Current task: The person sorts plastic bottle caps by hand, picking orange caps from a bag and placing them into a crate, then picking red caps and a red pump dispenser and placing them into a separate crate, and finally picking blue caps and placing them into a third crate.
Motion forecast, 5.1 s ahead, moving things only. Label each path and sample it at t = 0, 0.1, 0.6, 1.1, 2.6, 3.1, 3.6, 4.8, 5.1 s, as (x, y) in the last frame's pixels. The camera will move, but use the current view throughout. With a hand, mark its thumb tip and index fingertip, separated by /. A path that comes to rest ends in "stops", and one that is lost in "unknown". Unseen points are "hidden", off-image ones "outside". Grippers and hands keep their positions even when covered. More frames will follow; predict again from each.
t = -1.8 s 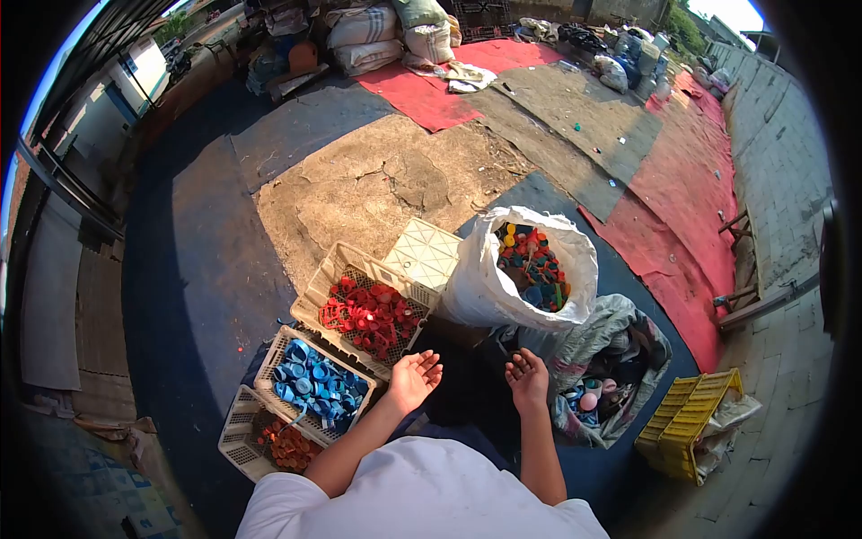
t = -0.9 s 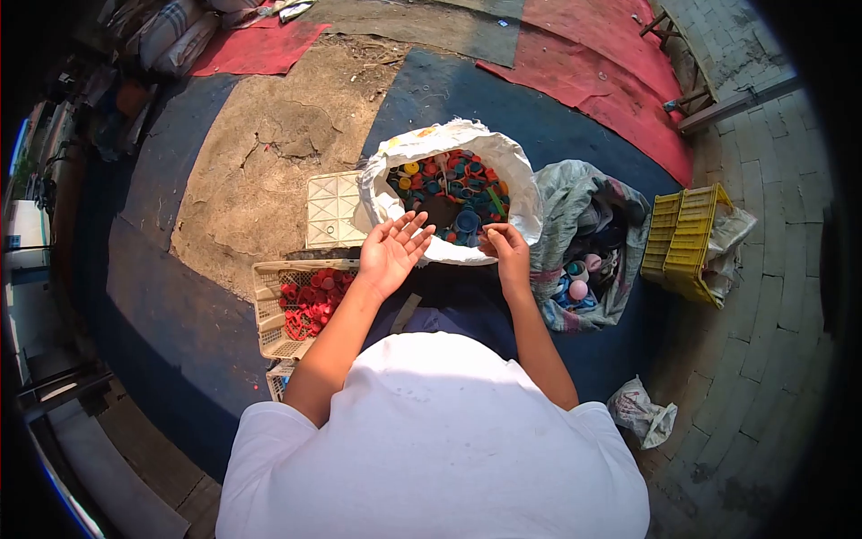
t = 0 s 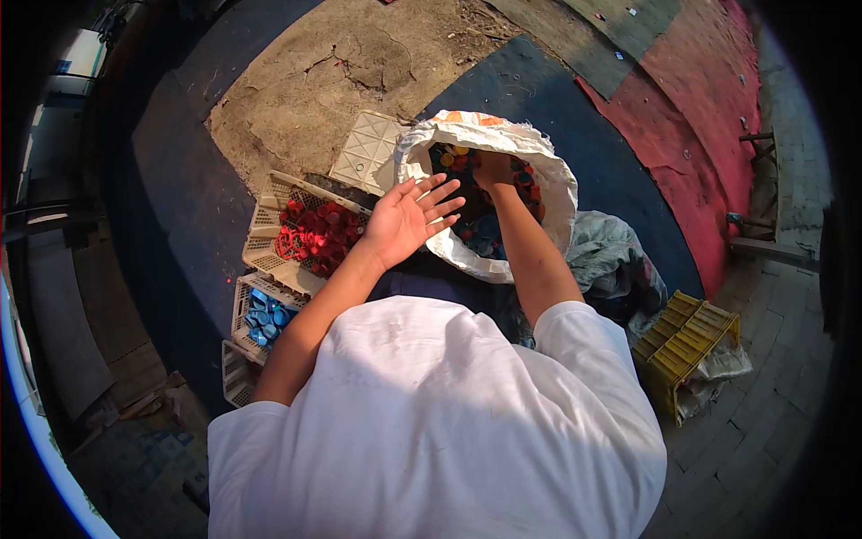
red bottle cap: hidden hidden (492, 170) (488, 190) (481, 195) (497, 195) (502, 202) (494, 211) (493, 215)
left hand: (412, 179)/(445, 177) (407, 182)/(439, 179) (395, 183)/(426, 180) (441, 187)/(457, 184) (475, 206)/(475, 186) (489, 208)/(493, 194) (495, 212)/(502, 195) (487, 218)/(494, 202) (487, 220)/(493, 207)
right hand: (479, 162)/(479, 140) (475, 154)/(477, 132) (487, 175)/(493, 155) (499, 193)/(494, 182) (496, 191)/(485, 187) (515, 191)/(499, 189) (522, 197)/(503, 194) (505, 200)/(497, 207) (494, 210)/(497, 207)

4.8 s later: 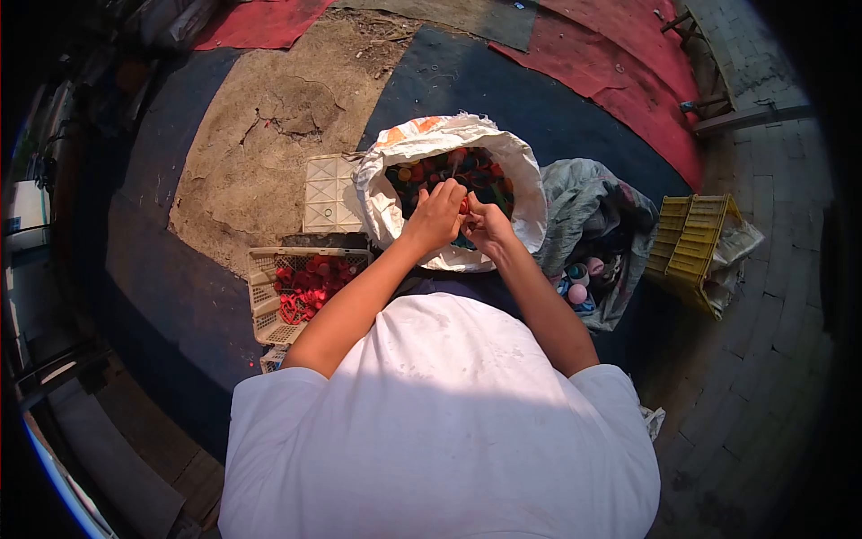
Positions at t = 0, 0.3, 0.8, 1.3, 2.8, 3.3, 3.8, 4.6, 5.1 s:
red bottle cap: (465, 205) (466, 209) (464, 205) (467, 210) (480, 196) (425, 219) (425, 202) (462, 219) (452, 216)
left hand: (461, 215)/(461, 197) (462, 216)/(463, 202) (461, 214)/(463, 199) (467, 215)/(466, 208) (435, 175)/(448, 183) (410, 191)/(426, 192) (425, 202)/(420, 183) (468, 228)/(466, 188) (458, 196)/(474, 205)
right hand: (471, 191)/(466, 200) (465, 204)/(466, 200) (468, 193)/(468, 199) (470, 212)/(465, 202) (476, 197)/(475, 188) (459, 170)/(459, 170) (449, 176)/(448, 172) (475, 204)/(466, 202) (457, 223)/(460, 211)

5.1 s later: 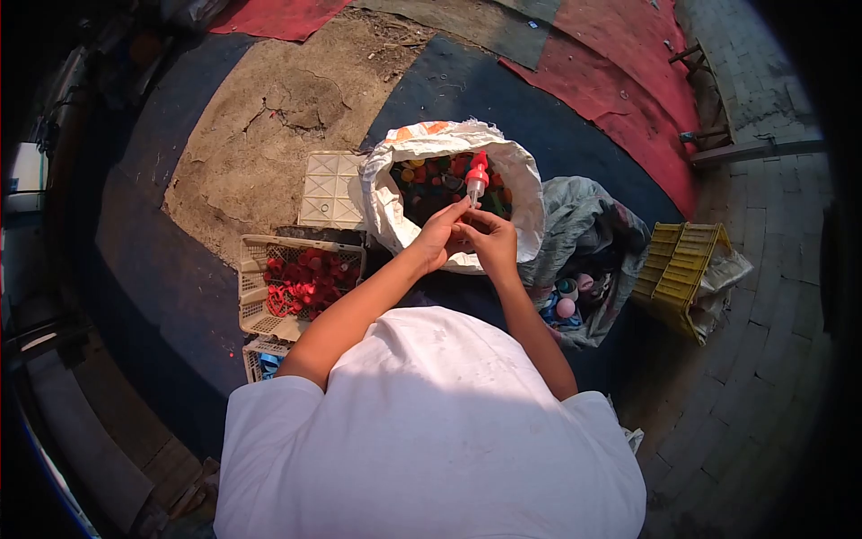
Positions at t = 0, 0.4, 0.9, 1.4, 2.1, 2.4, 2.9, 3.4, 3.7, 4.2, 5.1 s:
red bottle cap: (455, 217) (448, 215) (436, 211) (425, 214) (417, 211) (413, 213) (419, 212) (440, 206) (442, 211) (435, 211) (425, 211)
red pump dispenser: (477, 179) (455, 179) (423, 222) (412, 225) (407, 222) (402, 223) (407, 220) (426, 218) (424, 220) (419, 221) (410, 222)
red bottle cap: hidden hidden hidden hidden hidden hidden (459, 187) (452, 210) (460, 202) hidden hidden
left hand: (462, 198)/(477, 208) (419, 185)/(451, 191) (391, 185)/(427, 198) (383, 196)/(418, 197) (378, 196)/(413, 192) (374, 199)/(408, 194) (381, 195)/(414, 193) (400, 184)/(438, 185) (401, 188)/(437, 188) (398, 190)/(430, 187) (390, 194)/(419, 189)
right hand: (459, 224)/(462, 212) (470, 229)/(465, 215) (454, 253)/(451, 248) (440, 169)/(436, 159) (419, 155)/(426, 135) (420, 154)/(426, 132) (462, 181)/(458, 180) (464, 198)/(455, 197) (479, 190)/(473, 187) (475, 203)/(475, 204) (475, 176)/(479, 175)

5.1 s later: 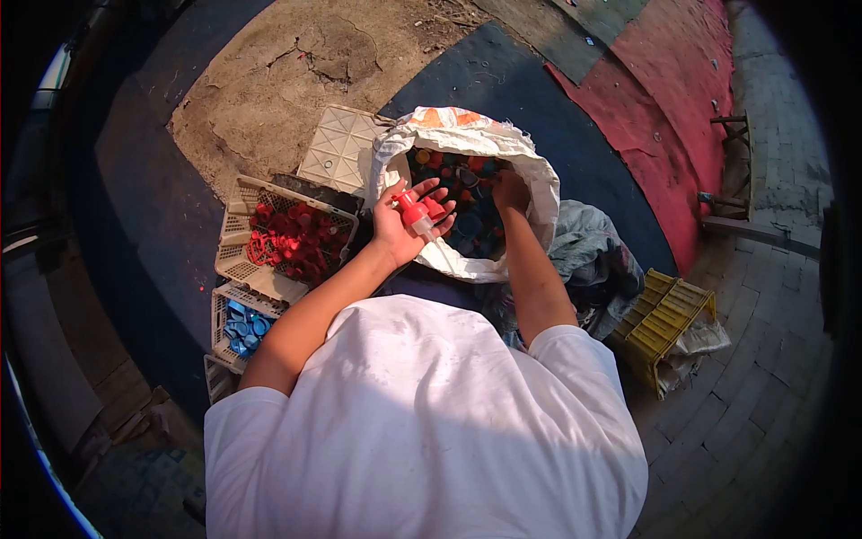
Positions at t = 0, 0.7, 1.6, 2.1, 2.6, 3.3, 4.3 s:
red bottle cap: (434, 208) (461, 205) (431, 206) (420, 209) (420, 207) (444, 196) hidden
red pump dispenser: (415, 214) (432, 203) (409, 218) (404, 225) (404, 219) (423, 198) (421, 211)
red bottle cap: hidden (440, 224) (407, 234) (398, 237) (396, 232) (417, 218) hidden
red plastic ring with handle: hidden hidden hidden hidden hidden (513, 205) (430, 203)
left hand: (401, 179)/(434, 182) (427, 175)/(463, 179) (393, 182)/(427, 182) (382, 188)/(413, 185) (382, 185)/(412, 183) (406, 170)/(435, 167) (396, 187)/(429, 184)
right hand: (493, 178)/(497, 178) (441, 242)/(453, 220) (473, 144)/(483, 134) (469, 136)/(483, 124) (483, 151)/(497, 149) (542, 230)/(535, 225) (447, 221)/(466, 195)

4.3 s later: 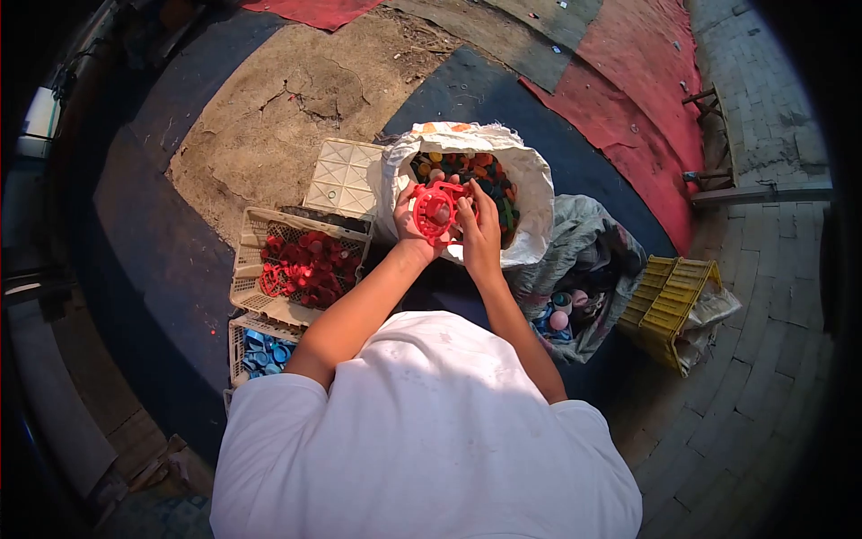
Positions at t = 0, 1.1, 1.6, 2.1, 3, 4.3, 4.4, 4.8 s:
red pump dispenser: (431, 213) (313, 288) (309, 279) (296, 277) (296, 277) hidden hidden hidden
red plastic ring with handle: (436, 210) (326, 277) (318, 262) (300, 262) (300, 262) hidden hidden hidden
left hand: (411, 182)/(440, 174) (272, 303)/(276, 287) (265, 309)/(275, 291) (275, 320)/(285, 305) (364, 233)/(377, 222) (464, 184)/(470, 162) (451, 163)/(457, 141) (483, 213)/(491, 200)
right hand: (462, 202)/(473, 181) (299, 267)/(287, 275) (287, 272)/(291, 277) (304, 280)/(307, 287) (462, 244)/(450, 239) (469, 153)/(465, 150) (461, 164)/(459, 161) (446, 154)/(445, 149)

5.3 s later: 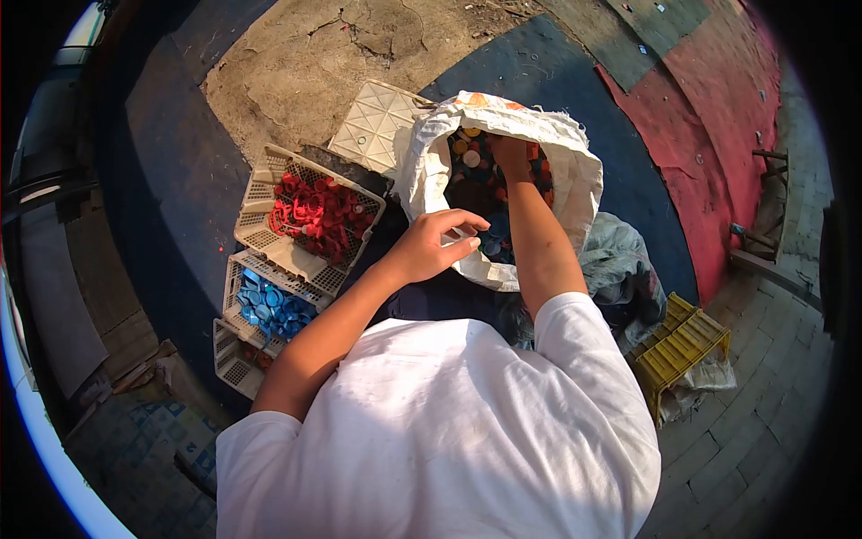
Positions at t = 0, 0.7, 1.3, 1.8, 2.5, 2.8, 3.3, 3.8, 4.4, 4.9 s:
red bottle cap: hidden (509, 191) (521, 213) (477, 211) (462, 212) (453, 215) (448, 217) (452, 221) (461, 217) (463, 223)
red bottle cap: hidden (502, 210) (516, 235) (495, 235) (461, 236) (452, 237) (446, 239) (449, 241) (465, 234) (465, 238)
red bottle cap: hidden hidden hidden hidden hidden hidden hidden hidden (515, 199) (474, 221)
left hand: (475, 241)/(484, 228) (502, 190)/(497, 177) (503, 184)/(496, 185) (483, 183)/(499, 187) (462, 186)/(481, 189) (447, 187)/(475, 188) (444, 192)/(470, 193) (452, 198)/(476, 199) (464, 196)/(484, 197) (465, 200)/(485, 200)
right hand: (489, 128)/(493, 113) (509, 198)/(506, 197) (518, 226)/(525, 214) (515, 234)/(520, 215) (528, 246)/(536, 230) (522, 207)/(532, 198) (534, 171)/(543, 170) (536, 170)/(545, 173) (523, 204)/(521, 207) (496, 232)/(498, 221)

